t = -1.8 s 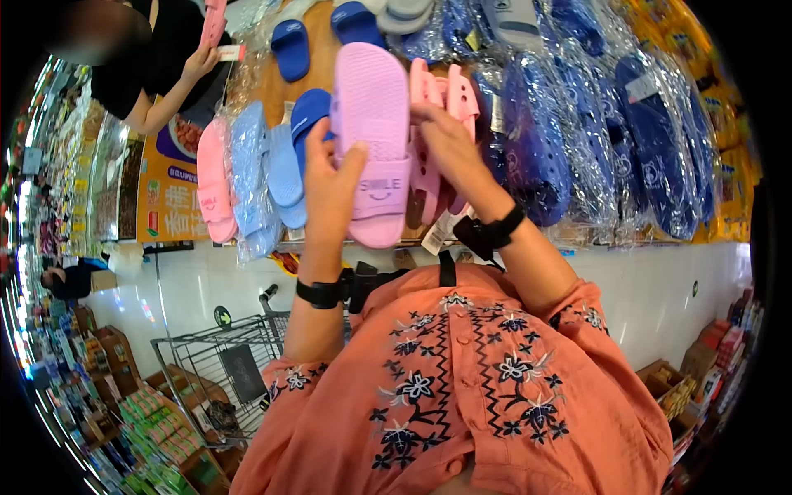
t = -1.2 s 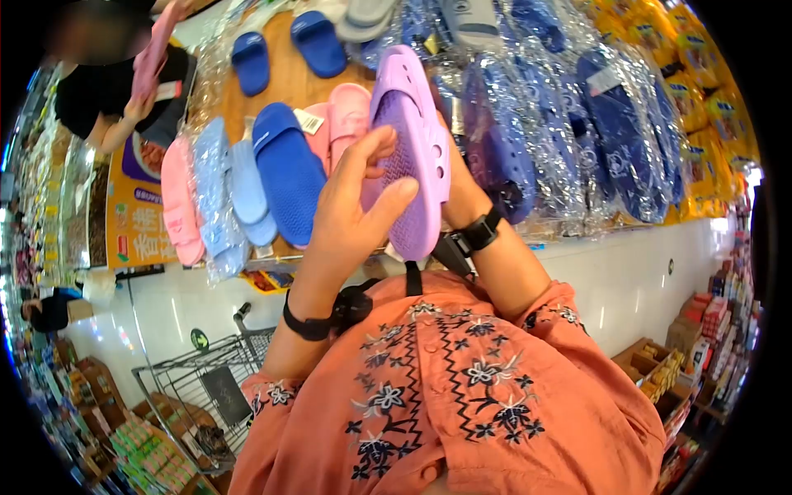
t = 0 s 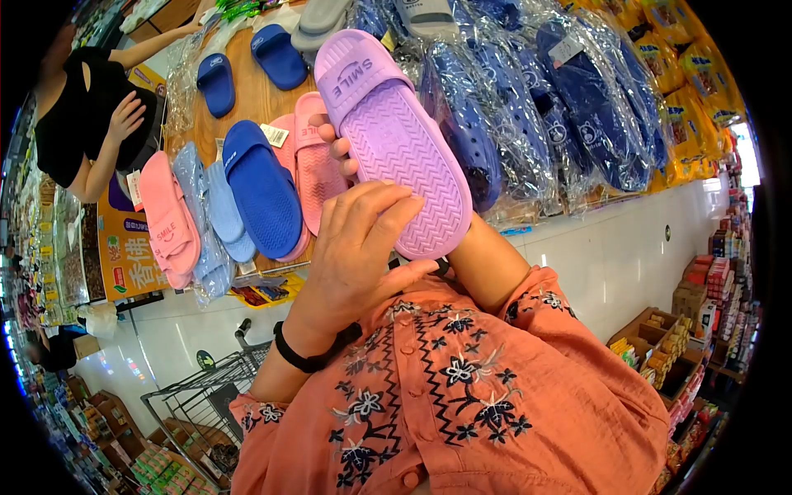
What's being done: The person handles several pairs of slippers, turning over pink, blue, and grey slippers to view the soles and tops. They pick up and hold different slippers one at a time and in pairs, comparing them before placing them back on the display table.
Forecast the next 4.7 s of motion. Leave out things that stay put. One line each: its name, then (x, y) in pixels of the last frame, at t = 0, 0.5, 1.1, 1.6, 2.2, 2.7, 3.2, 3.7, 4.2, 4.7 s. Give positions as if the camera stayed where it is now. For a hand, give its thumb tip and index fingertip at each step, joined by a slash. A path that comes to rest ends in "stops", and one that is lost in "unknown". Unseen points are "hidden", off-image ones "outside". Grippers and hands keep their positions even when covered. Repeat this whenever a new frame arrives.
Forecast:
purple SMILE slipper pair: (395, 145) (390, 147) (326, 167) (351, 133) (385, 129) (382, 137) (385, 108) (369, 126) (376, 98) (376, 98)
blue SPORT slipper with barcode tag: (257, 179) (257, 179) (257, 179) (257, 179) (254, 180) (256, 181) (259, 168) (244, 161) (300, 151) (328, 162)
blue SPORT slipper without tag: (264, 197) (264, 197) (264, 197) (264, 197) (262, 197) (263, 196) (268, 185) (251, 181) (298, 184) (323, 194)
left hand: (425, 263)/(418, 201) (418, 260)/(413, 204) (316, 188)/(311, 176) (348, 149)/(328, 137) (254, 193)/(223, 188) (254, 191)/(228, 196) (262, 180)/(236, 175) (233, 179)/(214, 164) (266, 201)/(268, 155) (288, 202)/(312, 187)
right hand: (403, 102)/(325, 125) (407, 98)/(321, 127) (340, 137)/(337, 120) (419, 118)/(422, 91) (378, 150)/(392, 104) (404, 146)/(408, 114) (390, 145)/(396, 110) (354, 146)/(355, 115) (350, 73)/(309, 91) (360, 92)/(320, 100)

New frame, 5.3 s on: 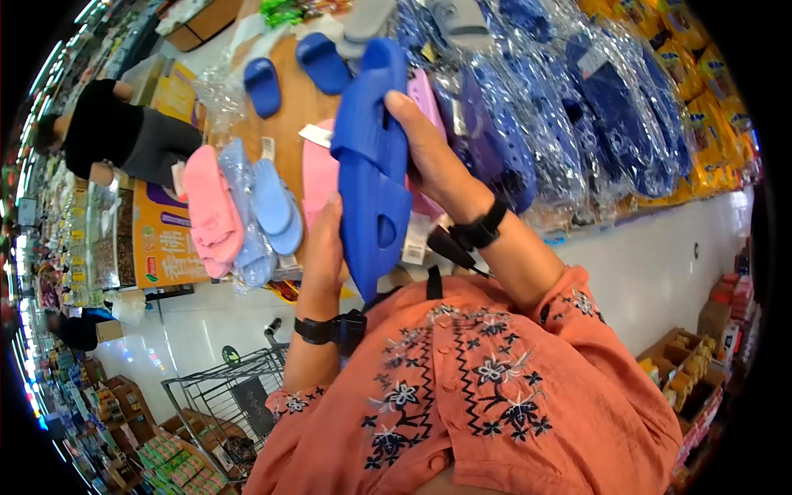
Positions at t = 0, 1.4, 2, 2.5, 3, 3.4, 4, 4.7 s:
blue SPORT slipper with barcode tag: (377, 161) (351, 44) (412, 13) (398, 13) stops
blue SPORT slipper without tag: (368, 186) (355, 62) (417, 21) (403, 20) stops
blue bear slipper, left foot: (262, 87) (262, 87) (262, 87) (262, 87) (262, 87) (257, 76) (258, 32) (293, 121)
blue bear slipper, right foot: (323, 63) (323, 63) (323, 63) (323, 63) (322, 63) (298, 74) (310, 40) (374, 128)
left hand: (337, 195)/(370, 191) (337, 44)/(338, 48) (411, 4)/(390, 11) (301, 48)/(294, 52) (307, 60)/(296, 64) (285, 70)/(261, 76) (280, 40)/(275, 35) (278, 112)/(288, 107)
right hand: (388, 97)/(364, 108) (451, 125)/(439, 110) (462, 147)/(454, 132) (439, 146)/(430, 139) (434, 150)/(427, 145) (427, 153)/(421, 150) (405, 100)/(403, 90) (420, 72)/(363, 78)

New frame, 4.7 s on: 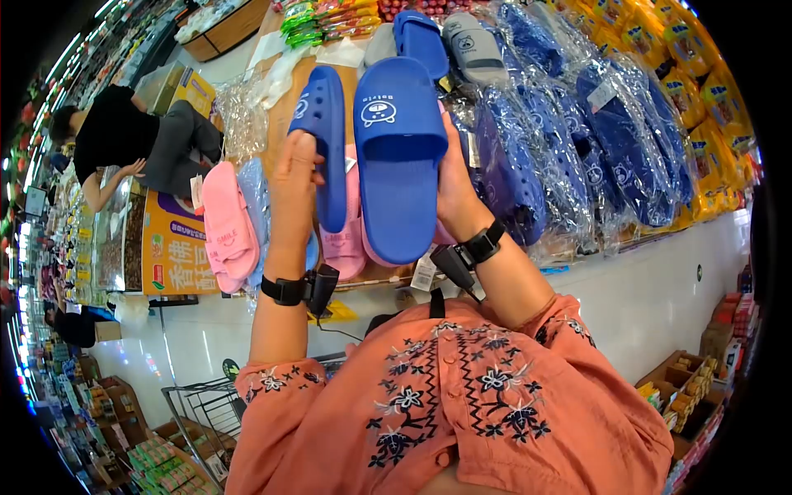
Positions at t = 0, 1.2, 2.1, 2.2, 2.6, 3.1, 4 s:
blue bear slipper, left foot: (321, 148) hidden (331, 209) (326, 210) (309, 208) (317, 194) (310, 124)
blue bear slipper, right foot: (398, 161) (372, 178) (346, 205) (347, 208) (354, 199) (377, 177) (401, 140)
left hand: (308, 139)/(316, 134) (351, 192)/(334, 164) (315, 215)/(296, 189) (305, 216)/(285, 192) (285, 224)/(270, 200) (294, 205)/(278, 181) (304, 78)/(302, 79)
right hand: (443, 109)/(390, 111) (394, 159)/(373, 159) (402, 144)/(366, 146) (398, 145)/(363, 147) (395, 139)/(365, 144) (409, 128)/(384, 123) (446, 126)/(421, 124)

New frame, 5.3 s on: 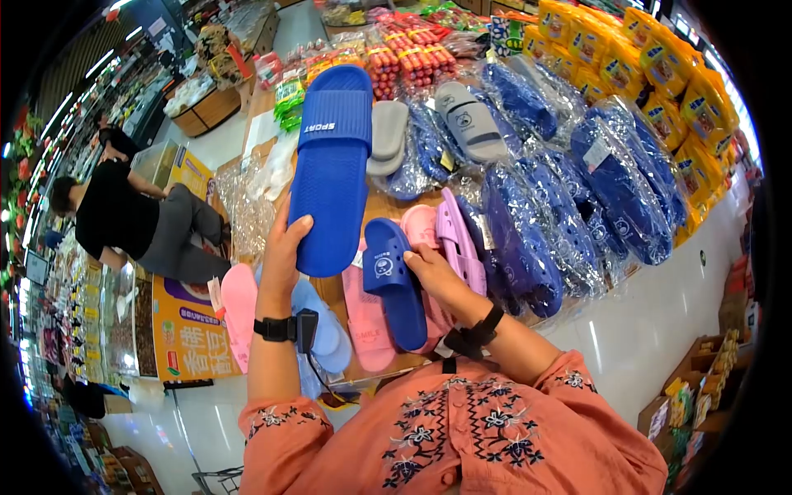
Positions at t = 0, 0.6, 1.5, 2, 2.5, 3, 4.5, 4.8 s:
blue SPORT slipper with barcode tag: (333, 155) (395, 236) (429, 223) (418, 243) (425, 238) (421, 251) (399, 209) (316, 224)
blue SPORT slipper without tag: (330, 186) (376, 274) (323, 316) (322, 312) (326, 316) (302, 286) (372, 267) (382, 257)
left hand: (307, 219)/(305, 191) (343, 305)/(365, 289) (326, 336)/(349, 316) (287, 327)/(327, 327) (289, 314)/(332, 317) (263, 308)/(291, 295) (346, 282)/(351, 254) (360, 280)/(358, 244)
right hand: (406, 253)/(402, 255) (437, 198)/(382, 200) (460, 181)/(399, 203) (439, 203)/(382, 231) (452, 200)/(394, 223) (449, 210)/(392, 233) (425, 240)/(393, 237) (404, 261)/(396, 235)

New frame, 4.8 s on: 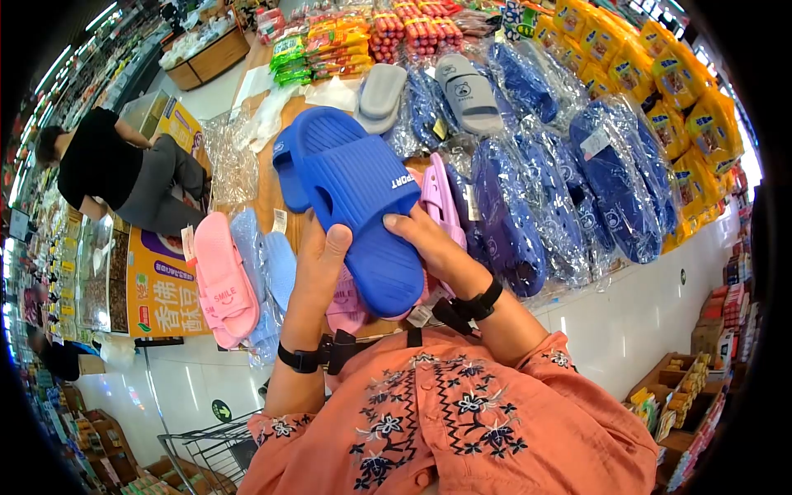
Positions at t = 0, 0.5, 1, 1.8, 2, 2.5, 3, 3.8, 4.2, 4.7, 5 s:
blue SPORT slipper with barcode tag: (297, 167) (370, 225) (310, 214) (291, 234) (289, 238) (288, 241) (292, 237) (295, 228) stops
blue SPORT slipper without tag: (363, 208) (446, 180) (449, 171) (428, 194) (423, 198) (415, 203) stops
left hand: (337, 225)/(339, 194) (351, 230)/(344, 205) (288, 221)/(290, 209) (309, 235)/(334, 240) (311, 239)/(331, 245) (308, 249)/(330, 249) (312, 248)/(335, 248) (320, 237)/(337, 244) stops
right hand: (385, 215)/(379, 190) (429, 192)/(412, 178) (421, 177)/(395, 168) (425, 201)/(392, 219) (417, 206)/(390, 222) (402, 212)/(378, 226) stops

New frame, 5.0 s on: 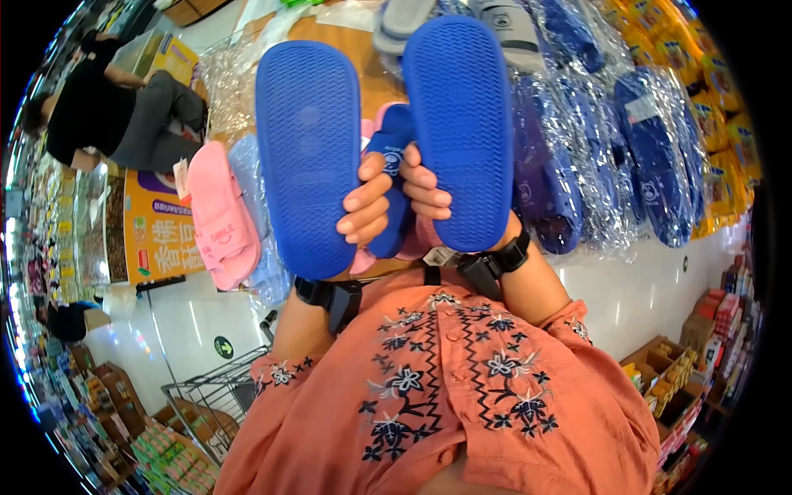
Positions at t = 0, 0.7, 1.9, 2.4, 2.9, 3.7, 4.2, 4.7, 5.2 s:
blue SPORT slipper with barcode tag: (309, 160) (306, 162) (306, 248) (418, 263) (424, 239) (490, 232) (491, 247) (503, 267) (507, 219)
blue SPORT slipper without tag: (459, 132) (454, 134) (423, 126) (426, 119) (437, 78) (533, 91) (516, 108) (516, 154) (517, 103)
left hand: (342, 171)/(363, 176) (340, 170)/(360, 179) (333, 193)/(290, 157) (368, 227)/(369, 202) (366, 241)/(357, 150) (423, 278)/(436, 228) (411, 290)/(429, 236) (426, 303)/(430, 249) (436, 252)/(436, 202)
right hand: (443, 137)/(414, 159) (436, 136)/(407, 161) (448, 116)/(435, 117) (460, 129)/(437, 146) (501, 88)/(438, 78) (615, 101)/(536, 77) (602, 100)/(531, 82) (576, 157)/(512, 144) (584, 143)/(522, 129)

